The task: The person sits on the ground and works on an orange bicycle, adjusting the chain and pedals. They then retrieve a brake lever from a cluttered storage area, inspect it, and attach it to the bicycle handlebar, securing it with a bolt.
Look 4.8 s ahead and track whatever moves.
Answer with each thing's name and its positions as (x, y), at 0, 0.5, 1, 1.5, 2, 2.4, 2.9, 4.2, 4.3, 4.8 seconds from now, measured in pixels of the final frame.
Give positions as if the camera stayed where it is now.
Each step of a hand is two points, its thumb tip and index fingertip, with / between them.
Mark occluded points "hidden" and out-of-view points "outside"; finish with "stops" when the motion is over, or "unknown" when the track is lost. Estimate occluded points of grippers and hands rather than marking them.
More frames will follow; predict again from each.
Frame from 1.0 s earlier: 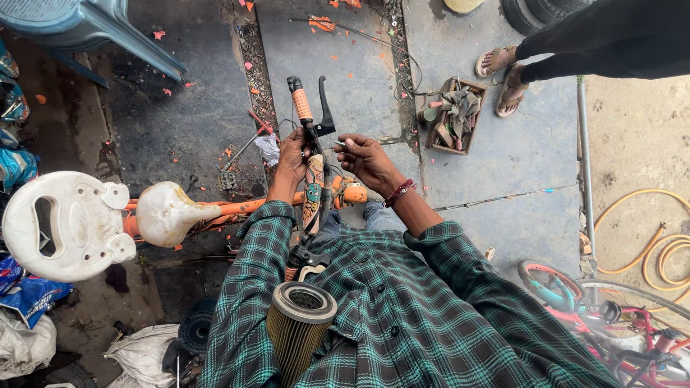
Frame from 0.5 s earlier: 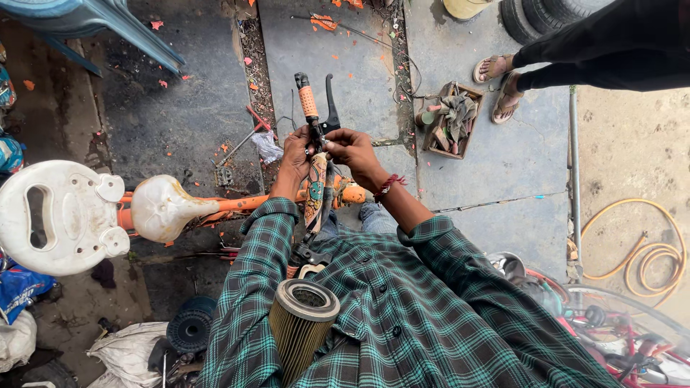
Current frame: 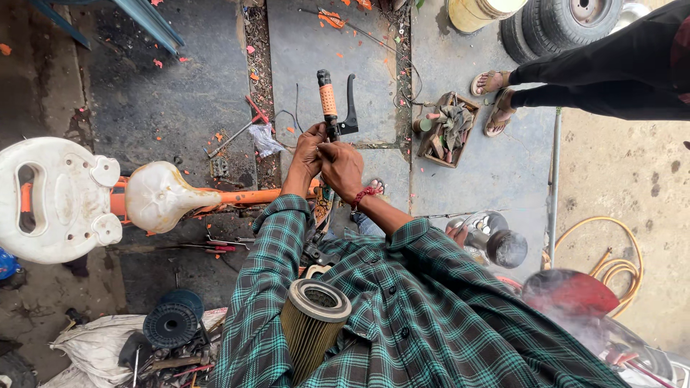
black brake lever: (351, 112) (352, 109) (352, 108) (351, 111) (349, 111) (351, 111) (349, 98) (350, 116) stops
right hand: (316, 146)/(315, 139) (321, 140)/(317, 128) (317, 134)/(319, 119) (311, 132)/(317, 127) (311, 134)/(315, 127) (314, 134)/(316, 127) (319, 124)/(330, 86) (342, 129)/(346, 133) (354, 126)/(357, 127) (353, 117)/(348, 116)

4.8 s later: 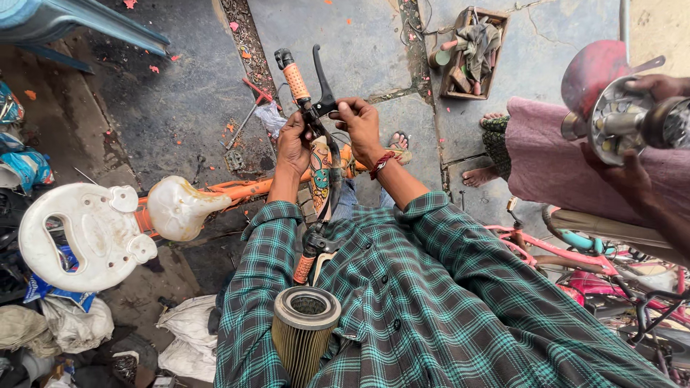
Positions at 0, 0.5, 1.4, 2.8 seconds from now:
right hand: (331, 87)/(327, 86) (332, 99)/(330, 99) (308, 103)/(301, 96) (304, 111)/(302, 109)

